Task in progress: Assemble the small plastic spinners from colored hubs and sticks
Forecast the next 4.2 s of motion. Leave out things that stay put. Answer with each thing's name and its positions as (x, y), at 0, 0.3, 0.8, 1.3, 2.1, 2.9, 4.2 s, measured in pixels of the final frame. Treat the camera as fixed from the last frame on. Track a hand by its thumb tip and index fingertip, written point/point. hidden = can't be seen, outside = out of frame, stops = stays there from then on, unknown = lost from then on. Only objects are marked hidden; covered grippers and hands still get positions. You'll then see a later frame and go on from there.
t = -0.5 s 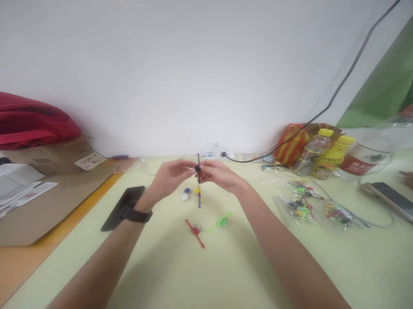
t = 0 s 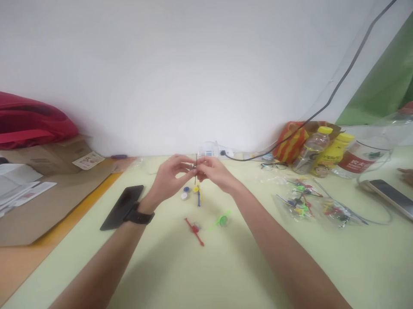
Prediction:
black plastic stick: (196, 168) (206, 177) (206, 196) stops
black round hub: (194, 167) (194, 179) (192, 197) (192, 195) (192, 195) hidden hidden
green plastic stick: (220, 221) (220, 221) (220, 221) (215, 203) (199, 174) (197, 184) hidden
green round hub: (223, 221) (223, 221) (223, 221) (213, 203) (195, 177) (193, 199) (184, 203)
red plastic stick: (194, 232) (194, 232) (194, 232) (194, 232) (194, 232) (194, 232) (197, 187)
red round hub: (196, 228) (196, 228) (196, 228) (196, 228) (196, 228) (196, 228) (195, 185)
left hand: (197, 172)/(196, 165) (199, 185)/(196, 185) (195, 202)/(198, 196) (187, 199)/(192, 186) (196, 182)/(200, 175) (193, 200)/(189, 202) (190, 191)/(190, 183)
right hand: (197, 168)/(197, 167) (201, 177)/(200, 178) (218, 216)/(219, 207) (218, 212)/(219, 204) (197, 180)/(197, 174) (196, 190)/(195, 187) (196, 190)/(195, 186)

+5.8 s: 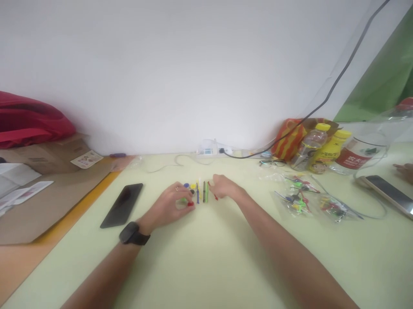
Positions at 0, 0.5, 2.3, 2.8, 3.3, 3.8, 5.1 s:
red plastic stick: (212, 191) hidden hidden hidden hidden (196, 186) (196, 186)
clear bag of spinner parts: (296, 203) (296, 203) (296, 203) (296, 203) (282, 205) (239, 192) (283, 157)
left hand: (193, 206)/(192, 205) (193, 196)/(198, 184) (200, 199)/(208, 189) (198, 198)/(205, 190) (203, 202)/(210, 196) (213, 212)/(220, 196) (216, 209)/(222, 194)
right hand: (211, 191)/(213, 189) (201, 192)/(199, 191) unknown

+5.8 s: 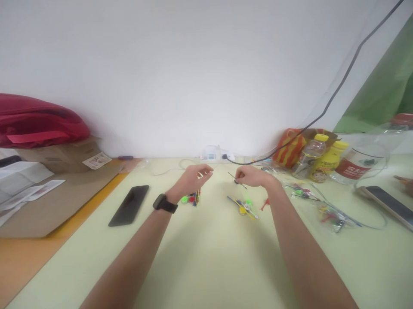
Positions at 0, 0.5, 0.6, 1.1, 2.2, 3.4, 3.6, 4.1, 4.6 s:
black plastic stick: (237, 180) (211, 178) (211, 179) (224, 185) stops
black round hub: (237, 181) (211, 177) (210, 177) (208, 188) hidden hidden hidden hidden hidden
green plastic stick: (249, 203) (249, 203) (249, 203) (249, 203) (228, 176) hidden hidden hidden hidden
green round hub: (248, 203) (248, 203) (248, 203) (248, 203) (227, 178) (213, 186) stops
blue plastic stick: (246, 207) (246, 207) (246, 207) (246, 207) (246, 207) (231, 198) (228, 192) (217, 175) (219, 181)
blue round hub: hidden hidden hidden hidden hidden (234, 201) (229, 193) (216, 173) (212, 195)
left hand: (213, 175)/(215, 174) (214, 180)/(215, 178) (213, 181)/(213, 180) (211, 192)/(211, 191) (220, 180)/(221, 175) (218, 186)/(218, 182) (223, 188)/(224, 187) (218, 175)/(217, 171) (215, 199)/(214, 196)
right hand: (239, 185)/(238, 183) (214, 179)/(213, 177) (213, 180)/(211, 178) (237, 189)/(237, 187) (230, 179)/(230, 179) (238, 202)/(239, 203) (232, 195)/(231, 197) (218, 174)/(216, 171) (222, 187)/(219, 185)

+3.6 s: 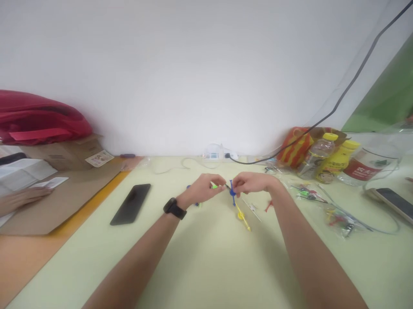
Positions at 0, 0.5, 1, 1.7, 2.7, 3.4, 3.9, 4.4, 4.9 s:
blue plastic stick: (232, 192) (221, 175) (226, 183) (234, 195) stops
blue round hub: (232, 193) (219, 172) (215, 194) hidden hidden (208, 193) stops
yellow plastic stick: (243, 217) (243, 217) (243, 217) (234, 200) hidden hidden hidden hidden hidden
yellow round hub: (240, 215) (240, 215) (240, 215) (233, 201) (222, 196) (217, 194) stops
white plastic stick: (252, 210) (252, 210) (252, 210) (252, 210) (252, 210) (235, 186) (222, 166) hidden hidden
white round hub: (252, 207) (252, 207) (252, 207) (252, 207) (252, 207) (235, 185) (220, 167) hidden hidden
left hand: (227, 187)/(227, 186) (222, 175)/(221, 170) (218, 199)/(217, 196) (214, 201)/(212, 198) (224, 200)/(225, 198) (221, 184)/(222, 183) (221, 171)/(224, 166) (219, 189)/(220, 186) (214, 212)/(215, 209)
right hand: (236, 195)/(234, 196) (222, 174)/(219, 171) (224, 186)/(222, 185) (239, 206)/(236, 206) (229, 187)/(226, 182) (234, 190)/(235, 188) (224, 170)/(221, 169) unknown

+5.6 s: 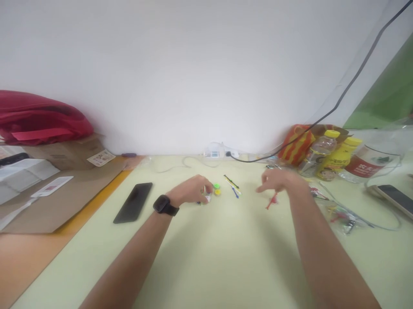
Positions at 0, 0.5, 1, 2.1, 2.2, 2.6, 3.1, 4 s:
blue plastic stick: (235, 192) (235, 192) (235, 192) (235, 192) (235, 192) (235, 192) (235, 192) (221, 196)
yellow plastic stick: (232, 184) (232, 184) hidden hidden hidden hidden hidden (225, 197)
red plastic stick: (272, 201) (270, 201) (236, 182) (221, 176) (222, 177) (229, 194) (229, 194) (220, 191)
red round hub: (274, 200) (272, 200) (234, 177) (219, 178) (218, 182) (215, 200) (215, 199) (214, 197)
left hand: (207, 202)/(211, 198) (217, 184)/(217, 183) (225, 180)/(226, 178) (223, 183)/(221, 184) (223, 191)/(219, 192) (216, 205)/(216, 204) (221, 198)/(222, 193) (202, 185)/(202, 178)
right hand: (257, 193)/(262, 189) (264, 197)/(266, 193) (239, 183)/(234, 174) (223, 178)/(222, 178) (225, 181)/(220, 180) (227, 184)/(227, 180) (230, 185)/(228, 182) (223, 191)/(221, 189)

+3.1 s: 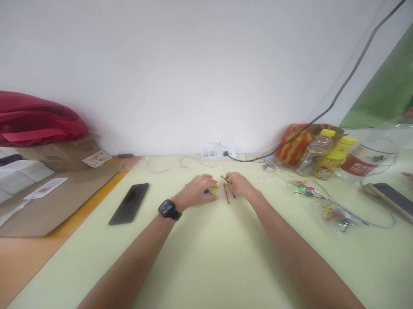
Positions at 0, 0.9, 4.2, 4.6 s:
blue plastic stick: (232, 193) (219, 197) (213, 197) (213, 197)
red plastic stick: (226, 194) (217, 191) (212, 192) (212, 192)
left hand: (218, 198)/(219, 193) (200, 185)/(200, 178) unknown
right hand: (228, 185)/(226, 182) (221, 191)/(219, 189) (269, 181)/(273, 177) (275, 182)/(272, 183)

